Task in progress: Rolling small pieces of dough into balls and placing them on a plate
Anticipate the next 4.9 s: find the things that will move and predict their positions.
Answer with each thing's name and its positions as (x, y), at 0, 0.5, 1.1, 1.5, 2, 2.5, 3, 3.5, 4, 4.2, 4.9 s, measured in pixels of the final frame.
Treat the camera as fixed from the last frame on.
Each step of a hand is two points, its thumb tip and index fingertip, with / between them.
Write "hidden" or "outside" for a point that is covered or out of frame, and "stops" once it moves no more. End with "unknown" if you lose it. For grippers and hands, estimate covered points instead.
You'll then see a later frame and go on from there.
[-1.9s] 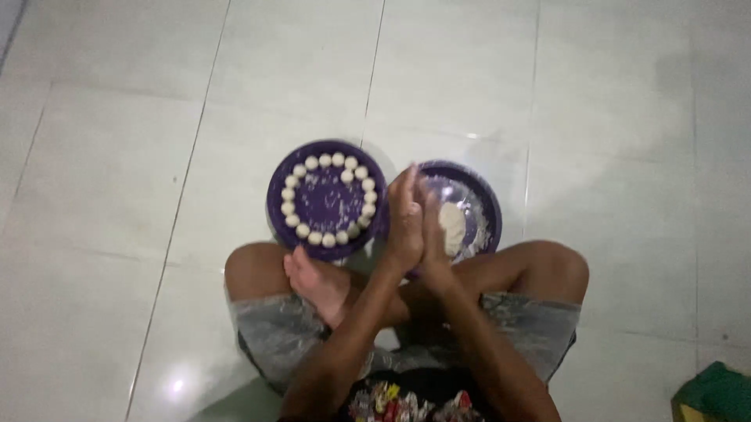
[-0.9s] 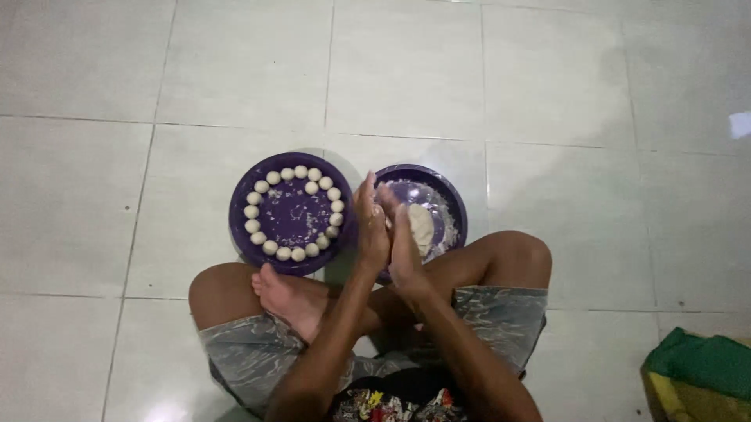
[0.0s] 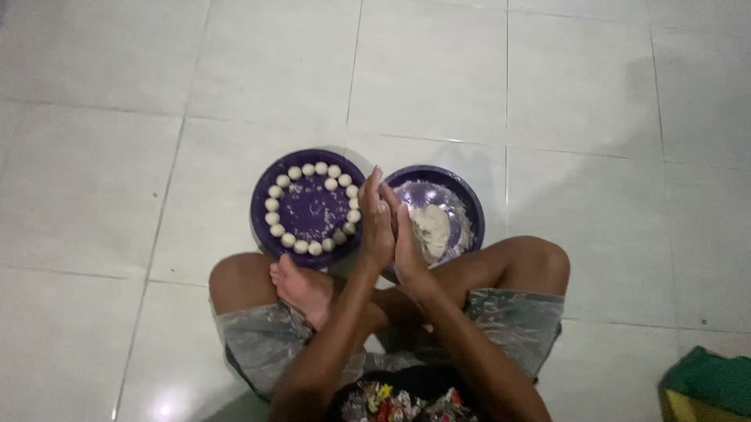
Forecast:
small white dough ball: hidden hidden hidden hidden (403, 232) (403, 231) (383, 242) (365, 237) (342, 201) (344, 195) (344, 195)
left hand: (392, 206)/(380, 174) (389, 207)/(385, 180) (386, 204)/(383, 171) (389, 206)/(383, 177) (391, 213)/(385, 182) (390, 223)/(392, 185) (356, 201)/(361, 166) (328, 187)/(327, 160) (346, 198)/(341, 195) (342, 195)/(331, 188) (421, 230)/(411, 206)
right hand: (410, 197)/(392, 172) (419, 189)/(400, 172) (420, 186)/(403, 170) (412, 198)/(395, 179) (427, 189)/(409, 166) (427, 186)/(406, 161) (393, 210)/(378, 190) (373, 216)/(360, 216) (379, 188)/(374, 183) (388, 188)/(382, 184) (423, 228)/(422, 219)

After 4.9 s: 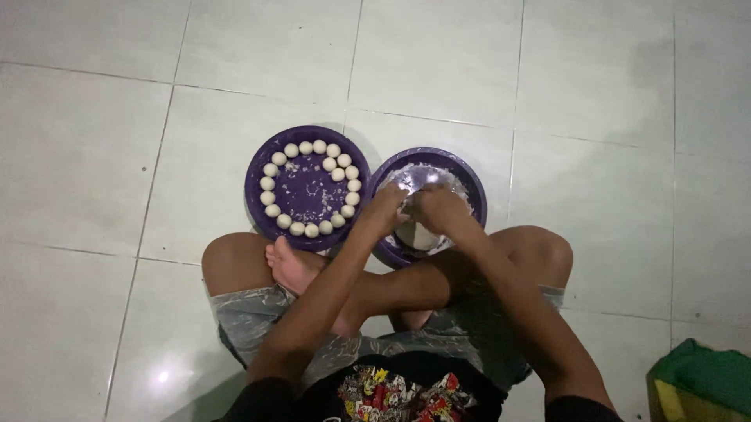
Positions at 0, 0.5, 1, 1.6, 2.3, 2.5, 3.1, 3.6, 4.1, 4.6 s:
left hand: (415, 213)/(407, 188) (402, 210)/(406, 203) (405, 206)/(406, 201) (409, 198)/(406, 201) (402, 212)/(405, 208) (402, 213)/(404, 210) (394, 211)/(396, 206) (385, 197)/(390, 184) (371, 189)/(375, 179) (373, 192)/(383, 180)
right hand: (418, 211)/(417, 201) (422, 211)/(421, 210) (424, 224)/(421, 209) (431, 224)/(427, 213) (420, 218)/(420, 212) (419, 215)/(420, 209) (411, 213)/(417, 214) (402, 181)/(402, 186) (401, 195)/(393, 189) (401, 216)/(403, 215)

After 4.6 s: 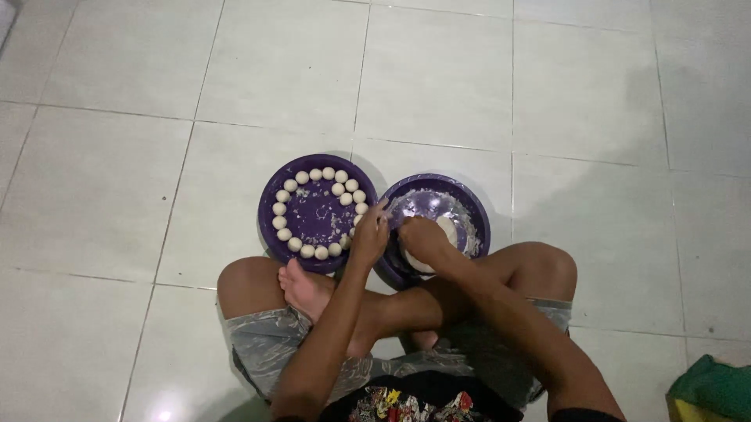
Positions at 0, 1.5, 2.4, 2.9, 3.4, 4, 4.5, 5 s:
small white dough ball: (380, 224) (385, 230) (383, 218) (383, 225) hidden hidden hidden (409, 238)
left hand: (382, 214)/(390, 203) (384, 212)/(394, 224) (379, 211)/(384, 196) (381, 209)/(391, 225) (385, 191)/(397, 182) (386, 201)/(380, 167) (401, 207)/(393, 179) (412, 211)/(375, 175)
right hand: (408, 236)/(410, 236) (419, 237)/(421, 233) (391, 221)/(388, 213) (416, 237)/(422, 236) (395, 210)/(401, 198) (409, 210)/(409, 187) (428, 187)/(414, 161) (432, 182)/(412, 170)

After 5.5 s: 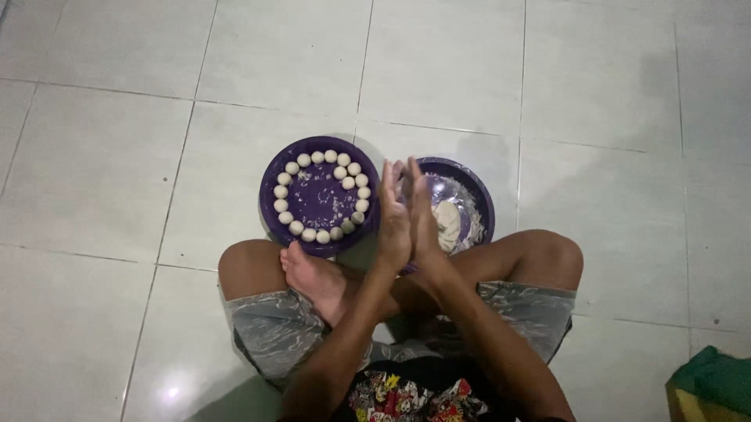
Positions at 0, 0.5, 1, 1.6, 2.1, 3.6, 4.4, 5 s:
small white dough ball: (404, 226) (395, 230) (400, 231) (405, 237) (408, 241) (388, 236) (415, 226) (414, 225)
left hand: (400, 203)/(384, 166) (356, 189)/(361, 145) (382, 204)/(375, 165) (405, 202)/(383, 176) (386, 197)/(369, 160) (371, 212)/(370, 163) (414, 222)/(391, 180) (402, 201)/(382, 167)
right hand: (422, 180)/(414, 157) (413, 205)/(397, 176) (407, 205)/(393, 171) (406, 200)/(392, 175) (425, 183)/(405, 155) (414, 198)/(396, 167) (437, 191)/(421, 166) (425, 198)/(411, 175)

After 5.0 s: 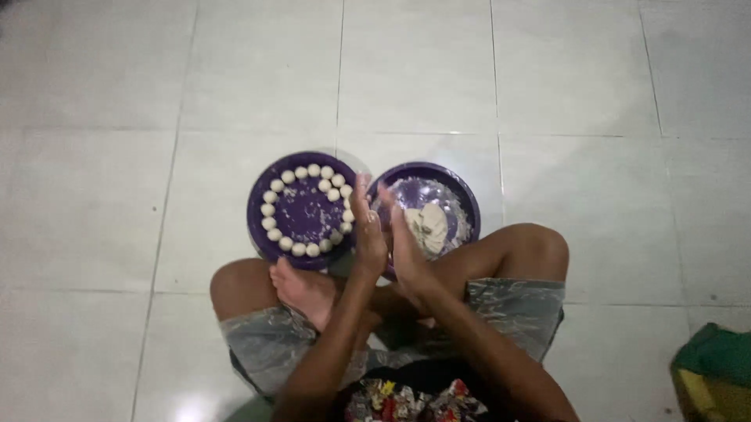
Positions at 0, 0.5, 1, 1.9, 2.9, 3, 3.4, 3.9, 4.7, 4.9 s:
small white dough ball: (396, 233) (395, 232) (392, 232) (384, 246) (385, 251) (370, 261) (381, 249) (390, 244) (376, 249) (381, 245)
left hand: (382, 211)/(361, 180) (394, 223)/(378, 191) (386, 217)/(373, 181) (369, 219)/(357, 182) (399, 223)/(367, 191) (380, 220)/(352, 186) (374, 225)/(354, 185) (380, 221)/(372, 183) (386, 222)/(361, 189) (368, 224)/(345, 186)
right hand: (398, 206)/(386, 184) (409, 198)/(397, 179) (400, 204)/(388, 181) (393, 207)/(379, 182) (397, 216)/(385, 194) (389, 231)/(378, 211) (392, 222)/(376, 196) (410, 196)/(393, 169) (385, 207)/(373, 183) (404, 198)/(380, 171)

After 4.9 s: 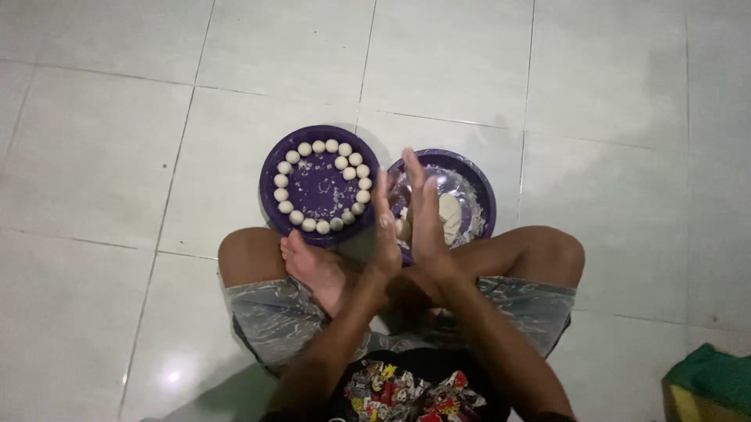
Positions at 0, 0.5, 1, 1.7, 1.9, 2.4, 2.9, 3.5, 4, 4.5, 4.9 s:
left hand: (392, 205)/(371, 163) (391, 221)/(390, 173) (389, 206)/(379, 165) (401, 194)/(380, 161) (394, 216)/(395, 172) (404, 205)/(385, 174) (392, 211)/(392, 175) (409, 202)/(389, 175) (381, 197)/(381, 160) (392, 205)/(379, 164) (410, 204)/(386, 175)
right hand: (434, 183)/(408, 152) (427, 186)/(413, 157) (413, 207)/(398, 183) (412, 206)/(399, 186) (425, 193)/(413, 168) (417, 200)/(403, 175) (424, 185)/(413, 161) (428, 189)/(414, 162) (417, 187)/(403, 162) (424, 192)/(407, 162) (411, 187)/(402, 163)

